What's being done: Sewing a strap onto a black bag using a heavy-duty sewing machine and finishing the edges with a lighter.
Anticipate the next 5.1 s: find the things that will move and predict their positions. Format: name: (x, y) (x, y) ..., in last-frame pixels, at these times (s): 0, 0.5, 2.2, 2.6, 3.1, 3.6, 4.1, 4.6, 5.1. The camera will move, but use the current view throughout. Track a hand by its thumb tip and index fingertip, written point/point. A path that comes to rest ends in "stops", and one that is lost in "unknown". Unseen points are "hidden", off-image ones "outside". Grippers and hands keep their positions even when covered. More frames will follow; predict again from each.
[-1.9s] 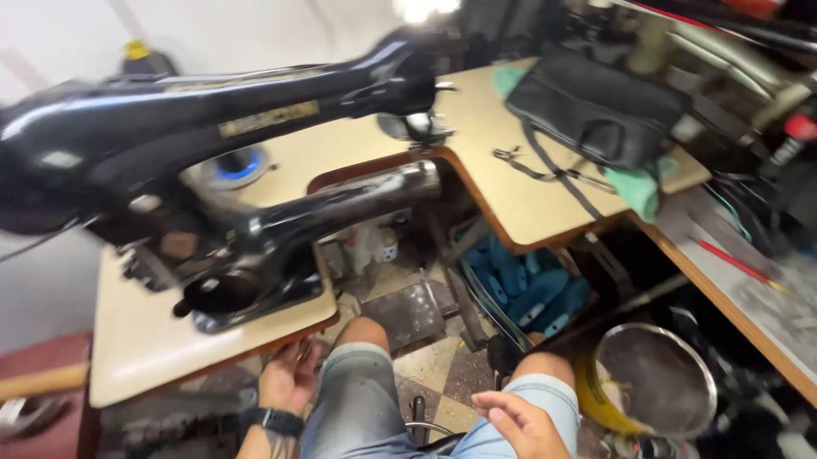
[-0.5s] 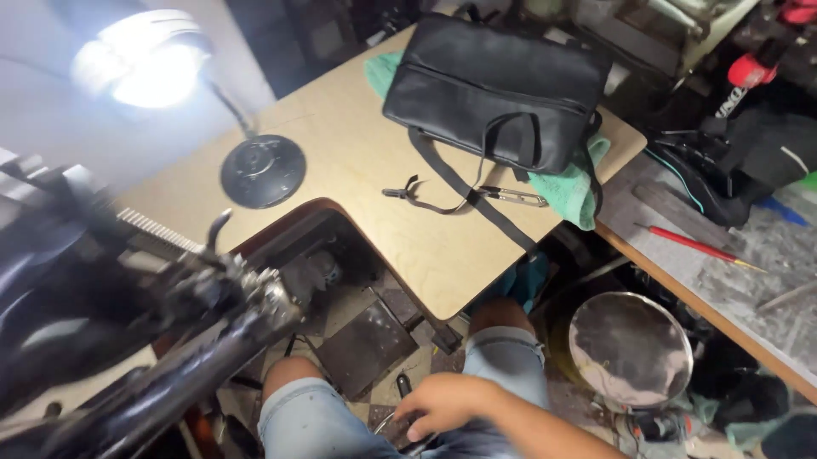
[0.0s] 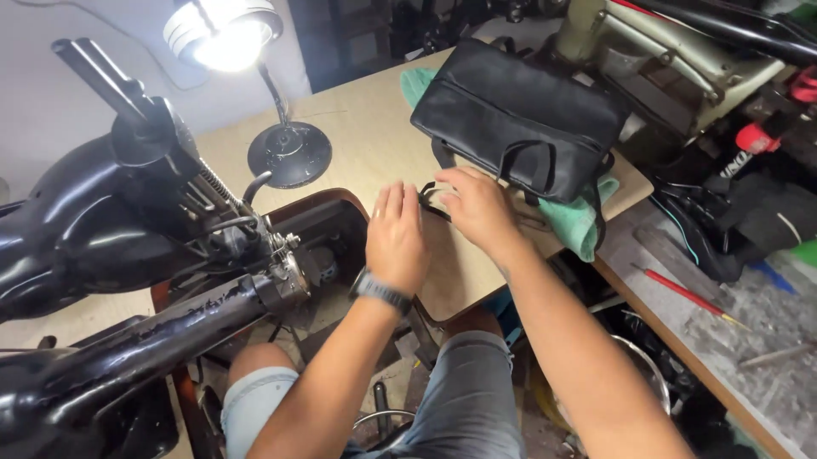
black strap with clip: (434, 204) (445, 251) hidden hidden (475, 303) (423, 325) (374, 322) (300, 320) (317, 323)
left hand: (409, 230)/(412, 187) (432, 264)/(437, 253) unknown
right hand: (441, 196)/(434, 175) (450, 244)/(438, 236) unknown

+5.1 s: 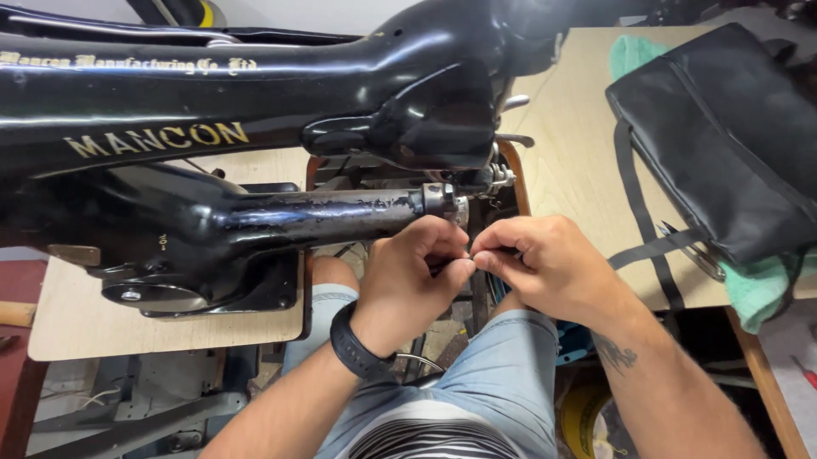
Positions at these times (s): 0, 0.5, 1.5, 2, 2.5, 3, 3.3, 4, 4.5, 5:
black bag: (717, 140) (717, 140) outside (762, 112) (713, 152) (639, 198) stops
black strap with clip: (470, 258) (520, 264) (718, 229) (562, 312) (485, 287) (462, 281) (473, 275) (480, 273) (448, 252) (446, 205)
left hand: (463, 263)/(463, 242) (499, 291)/(485, 274) (523, 307)/(544, 291) (405, 291)/(425, 271) (375, 422)/(382, 386) (437, 323)/(422, 301) (460, 309)/(447, 291) (470, 283)/(484, 263) (428, 247)/(442, 245) (433, 225)/(430, 225)
right hand: (478, 257)/(471, 258) (503, 304)/(498, 301) outside unknown

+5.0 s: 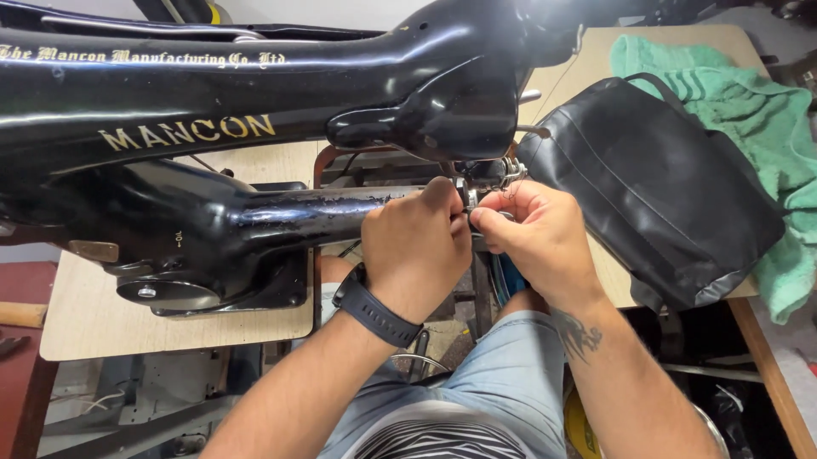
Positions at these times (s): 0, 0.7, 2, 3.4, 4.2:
right hand: (477, 217)/(479, 212) (476, 201)/(479, 199) (621, 189)/(603, 185) (635, 135)/(647, 139) (481, 200)/(479, 197)

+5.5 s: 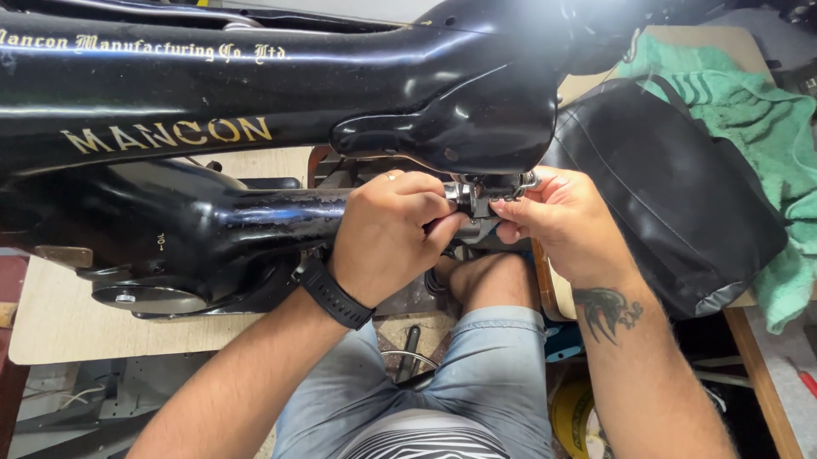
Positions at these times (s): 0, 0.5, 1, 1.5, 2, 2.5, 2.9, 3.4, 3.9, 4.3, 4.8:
black strap with clip: (466, 207) (466, 205) (461, 200) (459, 199) (457, 199) (454, 199) (496, 225) (453, 228) (471, 213) (451, 205) (447, 210)
left hand: (459, 213)/(449, 220) (453, 207)/(452, 210) (444, 196)/(453, 196) (442, 193)/(454, 193) (444, 190)/(458, 193) (444, 193)/(461, 190) (446, 213)/(454, 208) (432, 194)/(426, 200) (440, 211)/(414, 203) (439, 217)/(446, 197) (447, 217)/(450, 202)
right hand: (494, 206)/(490, 196) (492, 201)/(491, 193) (493, 193)/(494, 191) (492, 190)/(493, 188) (486, 188)/(487, 183) (484, 189)/(488, 180) (505, 235)/(513, 222) (461, 243)/(470, 226) (488, 233)/(491, 210) (475, 221)/(486, 200) (487, 210)/(490, 204)

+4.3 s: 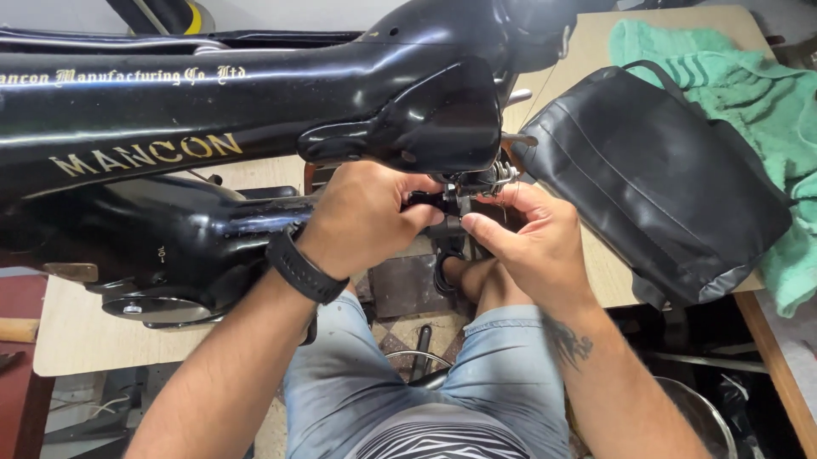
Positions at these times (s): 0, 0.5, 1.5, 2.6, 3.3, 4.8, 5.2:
black strap with clip: (440, 203) (436, 207) (434, 203) (427, 191) (429, 191) (457, 203) (454, 206)
left hand: (429, 215)/(436, 195) (436, 215)/(438, 199) (433, 212)/(435, 198) (432, 196)/(441, 176) (431, 196)/(439, 181) (438, 226)/(449, 213) (423, 217)/(435, 225)
right hand: (465, 217)/(475, 196) (476, 206)/(479, 200) (478, 202)/(481, 194) (479, 190)/(483, 187) (475, 190)/(476, 181) (486, 196)/(487, 185) (486, 199)/(495, 195)

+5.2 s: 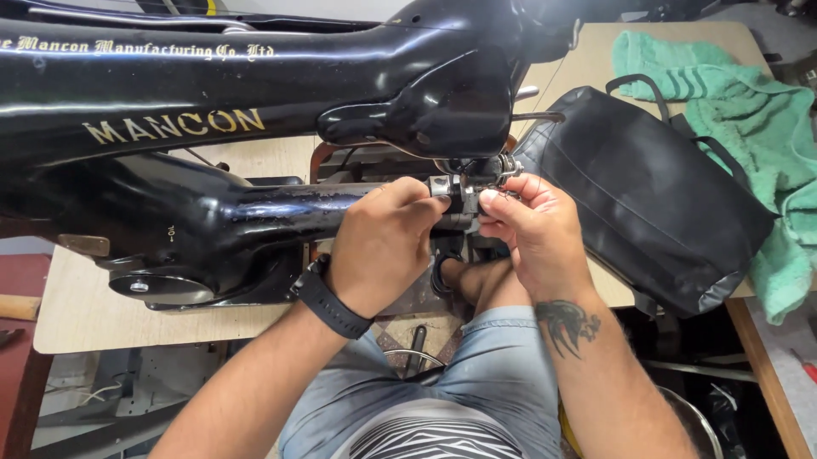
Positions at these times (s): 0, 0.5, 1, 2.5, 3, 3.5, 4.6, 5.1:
black strap with clip: (456, 201) (457, 201) (456, 202) (434, 205) (436, 201) (458, 208) (444, 203) (450, 220)
left hand: (426, 211)/(437, 218) (423, 208)/(433, 217) (428, 205)/(434, 215) (407, 179)/(427, 187) (415, 185)/(429, 194) (460, 254)/(466, 242) (443, 219)/(434, 196) (467, 225)/(439, 217)
right hand: (488, 197)/(496, 193) (488, 195)/(493, 191) (489, 197)/(491, 191) (490, 188)/(489, 175) (489, 180)/(487, 170) (478, 230)/(475, 223) (488, 203)/(487, 191) (479, 187)/(480, 184)

